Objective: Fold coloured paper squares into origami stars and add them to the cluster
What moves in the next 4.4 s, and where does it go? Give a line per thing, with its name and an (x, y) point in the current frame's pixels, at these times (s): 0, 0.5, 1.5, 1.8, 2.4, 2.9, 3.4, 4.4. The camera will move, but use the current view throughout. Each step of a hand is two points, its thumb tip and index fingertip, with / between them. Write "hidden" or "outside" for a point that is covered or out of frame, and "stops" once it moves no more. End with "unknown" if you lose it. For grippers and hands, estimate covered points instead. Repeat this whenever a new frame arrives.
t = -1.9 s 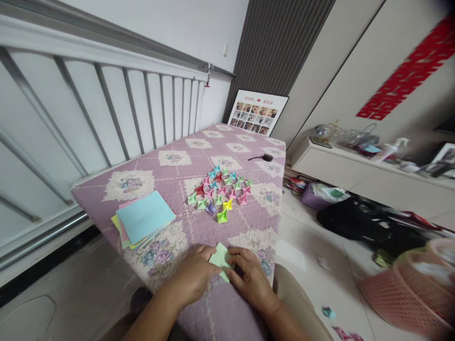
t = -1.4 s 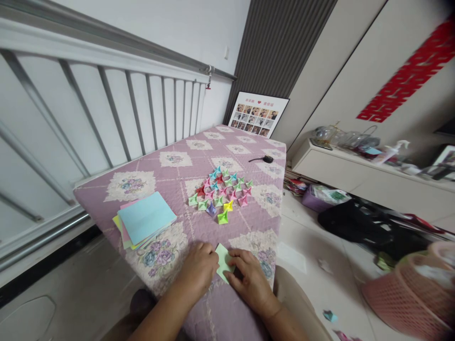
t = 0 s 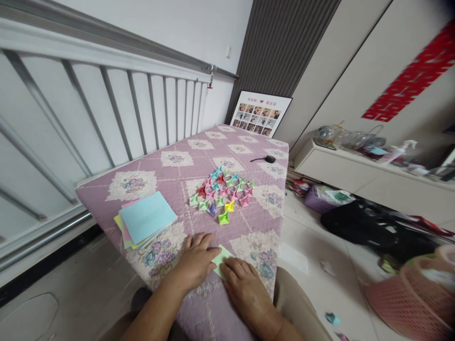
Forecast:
left hand: (214, 263)/(222, 251) (214, 265)/(220, 249) (224, 272)/(228, 260) (224, 275)/(228, 260) (222, 280)/(225, 273) (220, 279)/(222, 271) stops
right hand: (227, 279)/(218, 267) (229, 303)/(219, 274) (235, 317)/(227, 283) (232, 295)/(226, 271) (228, 292)/(222, 275) (229, 280)/(227, 279) (227, 288)/(228, 277) (229, 273)/(230, 282)

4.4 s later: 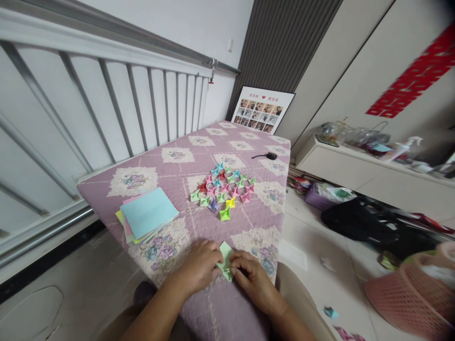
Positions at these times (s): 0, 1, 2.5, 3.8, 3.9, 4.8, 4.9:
left hand: (220, 270)/(222, 266) (222, 262)/(220, 266) (217, 253)/(213, 254) (219, 260)/(225, 263) (220, 264)/(224, 263) (221, 258)/(222, 255) (220, 256)/(223, 249)
right hand: (231, 267)/(232, 276) (233, 266)/(230, 261) (231, 252)/(237, 260) (237, 265)/(227, 261) (237, 269)/(227, 262) (232, 275)/(228, 269) (232, 275)/(228, 269)

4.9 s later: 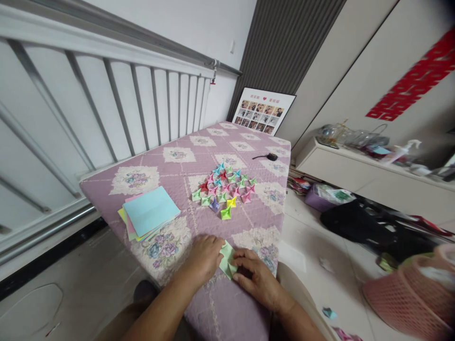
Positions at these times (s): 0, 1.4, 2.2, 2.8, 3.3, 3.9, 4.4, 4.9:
left hand: (221, 255)/(224, 248) (224, 273)/(224, 257) (222, 261)/(223, 255) (219, 260)/(223, 257) (223, 255)/(222, 257) (221, 261)/(220, 265) (218, 253)/(217, 257) (220, 260)/(223, 263)
right hand: (233, 273)/(229, 267) (229, 280)/(225, 258) (232, 278)/(225, 258) (230, 263)/(227, 260) (228, 271)/(226, 255) (232, 259)/(232, 266) (235, 255)/(233, 257) (241, 262)/(231, 260)

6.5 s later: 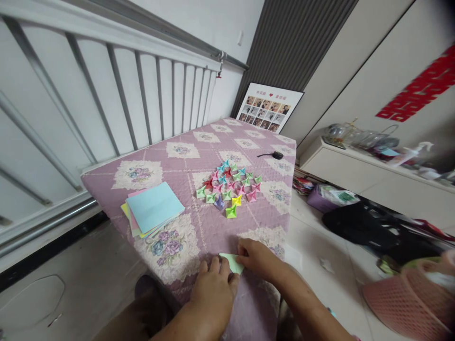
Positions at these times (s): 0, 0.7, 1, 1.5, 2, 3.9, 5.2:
light green origami paper: (232, 262) (243, 258) (253, 262) (275, 235) (277, 201) (274, 204) (280, 202)
left hand: (231, 287)/(236, 276) (226, 265)/(228, 254) (259, 269)/(246, 256) (273, 229)/(267, 238) (274, 196)/(270, 203) (267, 195)/(264, 201) (274, 196)/(272, 192)
right hand: (242, 259)/(241, 259) (247, 254)/(252, 263) (265, 265)/(264, 275) (282, 231)/(276, 239) (285, 195)/(281, 204) (278, 197)/(280, 202) (283, 206)/(284, 210)

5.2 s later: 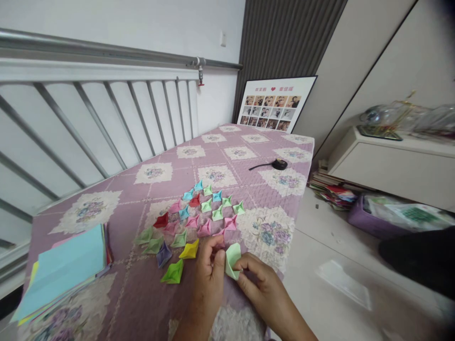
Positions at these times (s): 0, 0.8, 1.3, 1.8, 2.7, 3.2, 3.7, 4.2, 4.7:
light green origami paper: (232, 260) (238, 260) (236, 256) (239, 267) (238, 263) (234, 257) stops
left hand: (222, 248)/(225, 239) (234, 257)/(228, 258) (238, 261)/(237, 260) (240, 271)/(241, 271) (242, 267)/(245, 261) (235, 260)/(238, 255) (232, 256)/(236, 250) (233, 259)/(238, 254) (236, 255)/(237, 253)
right hand: (234, 271)/(236, 278) (241, 257)/(246, 266) (240, 254)/(244, 248) (242, 255)/(243, 265) (243, 247)/(243, 258) (244, 250)/(244, 246) (236, 256)/(238, 260) (234, 258)/(232, 257) (237, 253)/(234, 263)

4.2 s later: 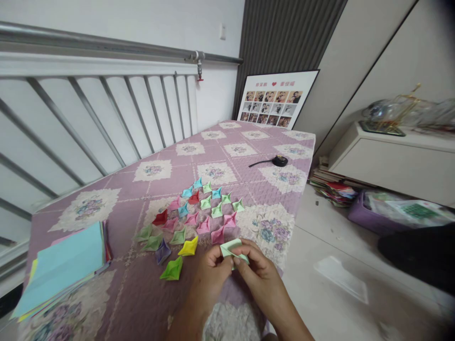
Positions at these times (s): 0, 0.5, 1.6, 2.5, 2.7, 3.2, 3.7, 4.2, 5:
left hand: (233, 256)/(237, 251) (236, 252)/(236, 250) (237, 262)/(241, 258) (229, 252)/(230, 251) (226, 250)/(226, 258) (221, 245)/(224, 260) (236, 258)/(238, 256) (231, 254)/(234, 248) (229, 254)/(226, 256)

